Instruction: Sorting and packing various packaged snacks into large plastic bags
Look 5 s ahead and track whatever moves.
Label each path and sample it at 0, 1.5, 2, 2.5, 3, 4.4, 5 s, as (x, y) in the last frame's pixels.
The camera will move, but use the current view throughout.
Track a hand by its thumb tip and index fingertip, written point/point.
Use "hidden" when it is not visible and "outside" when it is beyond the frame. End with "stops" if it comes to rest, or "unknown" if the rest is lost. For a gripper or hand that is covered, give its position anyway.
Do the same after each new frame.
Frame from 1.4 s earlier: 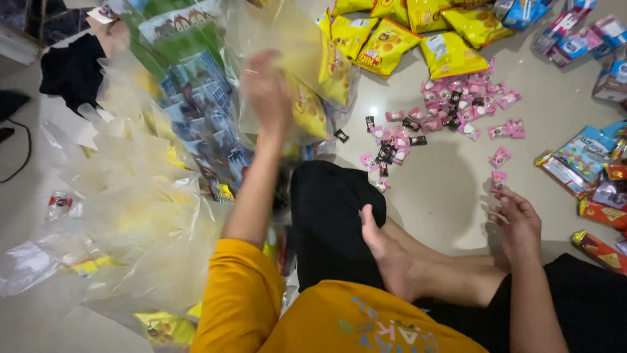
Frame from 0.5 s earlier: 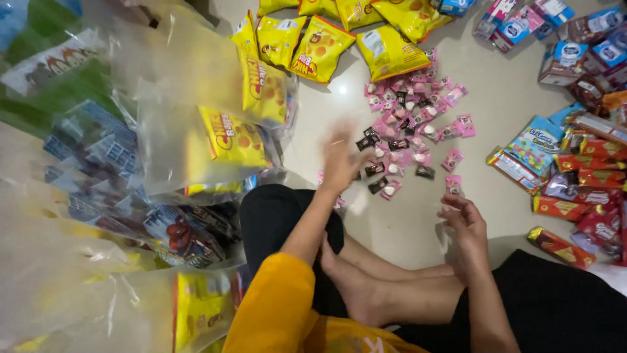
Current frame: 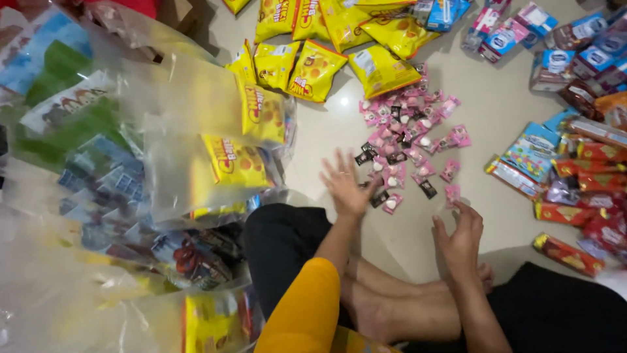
bunch of yellow snack packets: (338, 49) (373, 94) (373, 93) (360, 93) (359, 87) stops
bunch of pink and black candies: (384, 169) (395, 183) stops
left hand: (385, 179)/(350, 151) (380, 59)/(369, 27) (422, 162)/(424, 127) (408, 145)/(405, 114) (362, 202)/(363, 187) (353, 230)/(357, 222) (365, 235)/(372, 227)
right hand: (436, 215)/(457, 200) (420, 74)/(429, 55) unknown

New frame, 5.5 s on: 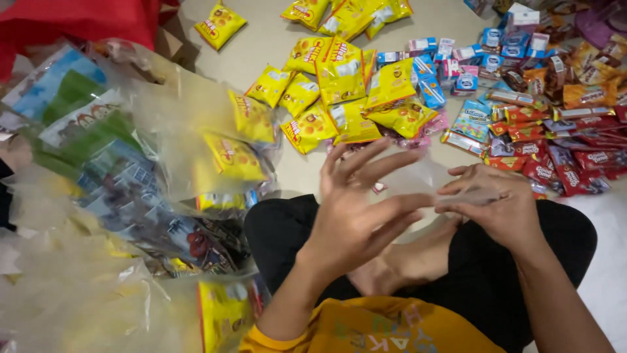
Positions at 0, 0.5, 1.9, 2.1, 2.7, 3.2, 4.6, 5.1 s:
clear plastic bag: (426, 186) (458, 202) (392, 157) (375, 163) (389, 150) (387, 149) (363, 160) (372, 164)
blue and brown milk carton: (431, 93) (431, 93) (431, 93) (431, 93) (435, 92) (453, 83) (380, 190) (379, 196)
left hand: (421, 210)/(431, 204) (457, 212)/(470, 195) (348, 201)/(356, 196) (360, 195)/(360, 188) (355, 179)/(362, 167) (355, 175)/(363, 168) (355, 197)/(365, 170) (356, 195)/(366, 167)
right hand: (440, 201)/(447, 195) (449, 195)/(448, 193) (415, 200)/(390, 187) (413, 194)/(388, 186) (430, 106)/(452, 98) (471, 88)/(446, 88) (390, 191)/(386, 177) (461, 162)/(472, 140)

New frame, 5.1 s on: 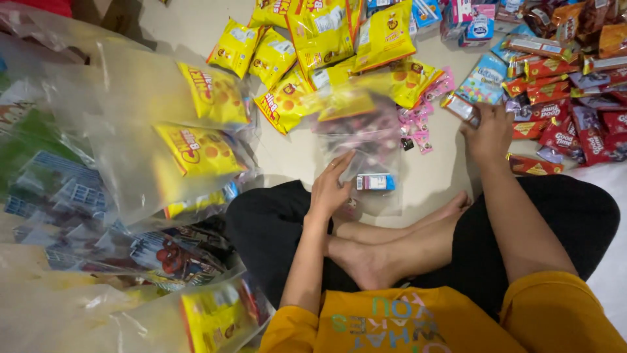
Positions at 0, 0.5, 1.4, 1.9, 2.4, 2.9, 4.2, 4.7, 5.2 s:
clear plastic bag: (362, 147) (349, 140) (343, 135) (346, 125) (343, 111) (354, 109) (360, 108) (339, 107) (348, 115)
blue and brown milk carton: (375, 182) (375, 182) (375, 182) (375, 182) (365, 150) (371, 137) (384, 129) hidden hidden
orange and silver wafer bar: (462, 109) (464, 114) (358, 160) (360, 166) (352, 142) (360, 130) (374, 119) (367, 129) (359, 138)
orange snack packet: hidden hidden hidden hidden hidden hidden (583, 6) (361, 136) (367, 142)
left hand: (346, 185)/(356, 151) (344, 179)/(346, 149) (343, 175)/(343, 148) (340, 167)/(343, 155) (327, 163)/(331, 147) (336, 150)/(334, 126) (348, 161)/(351, 154) (344, 162)/(346, 159) (343, 163)/(345, 158)
right hand: (465, 130)/(479, 104) (480, 120)/(481, 113) (372, 166)/(372, 154) (386, 161)/(379, 161) (389, 139)/(371, 136) (418, 125)/(409, 113) (555, 29)/(571, 14) (375, 129)/(376, 120) (472, 91)/(476, 86)

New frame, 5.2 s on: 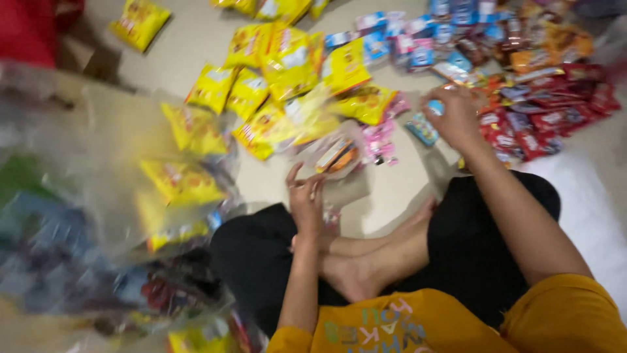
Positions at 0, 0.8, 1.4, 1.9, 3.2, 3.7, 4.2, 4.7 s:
clear plastic bag: (321, 137) (333, 133) (315, 136) (301, 140) (299, 134) (300, 136) (294, 141) (302, 140)
orange snack packet: (341, 160) (344, 152) (335, 159) (331, 165) hidden hidden hidden (328, 167)
red cookie packet: hidden (542, 121) (377, 106) (326, 129) (317, 154) (323, 165) (324, 159) (325, 157)
yellow Chiki Balls packet: (345, 66) (345, 66) (345, 66) (345, 66) (366, 23) (351, 139) (340, 127) (326, 131)
left hand: (323, 181)/(324, 176) (321, 176)/(325, 172) (321, 181)/(325, 176) (319, 180)/(325, 178) (312, 169)/(316, 166) (314, 176)/(319, 172) stops
right hand: (423, 109)/(426, 105) (510, 135)/(519, 127) (378, 114)/(379, 98) (330, 130)/(330, 110) (368, 43)/(370, 44) (364, 123)/(359, 121) (370, 120)/(372, 100) (377, 159)/(381, 148)

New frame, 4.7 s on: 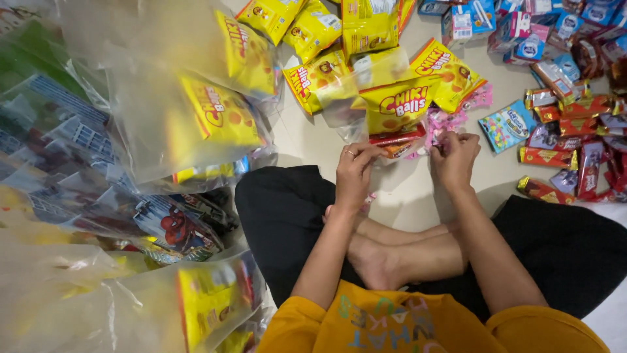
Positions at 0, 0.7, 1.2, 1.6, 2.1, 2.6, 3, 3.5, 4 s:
clear plastic bag: (377, 108) (371, 112) (374, 114) (372, 111) (371, 112) (373, 111) (372, 112) (381, 106) (400, 110)
small handful of wrapped candies: (443, 137) (447, 146) (444, 142) (425, 134) (429, 134) (435, 125) (434, 124) hidden hidden
left hand: (376, 155)/(385, 156) (374, 157)/(383, 158) (377, 161)/(384, 161) (377, 160)/(384, 162) (376, 159)/(384, 161) (377, 159)/(384, 161) (376, 159)/(383, 161) (384, 156)/(382, 157) (360, 121)/(359, 112)
right hand: (433, 150)/(443, 140) (448, 162)/(448, 150) (465, 134)/(454, 112) (451, 118)/(435, 95) (439, 140)/(433, 112) (452, 119)/(448, 112) (446, 119)/(449, 120) (420, 132)/(418, 124) (436, 126)/(438, 97)

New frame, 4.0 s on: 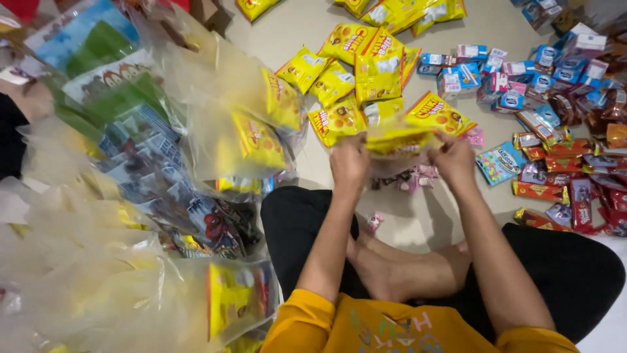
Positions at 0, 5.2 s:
right hand: (431, 156)/(432, 134) (554, 306)/(561, 293)

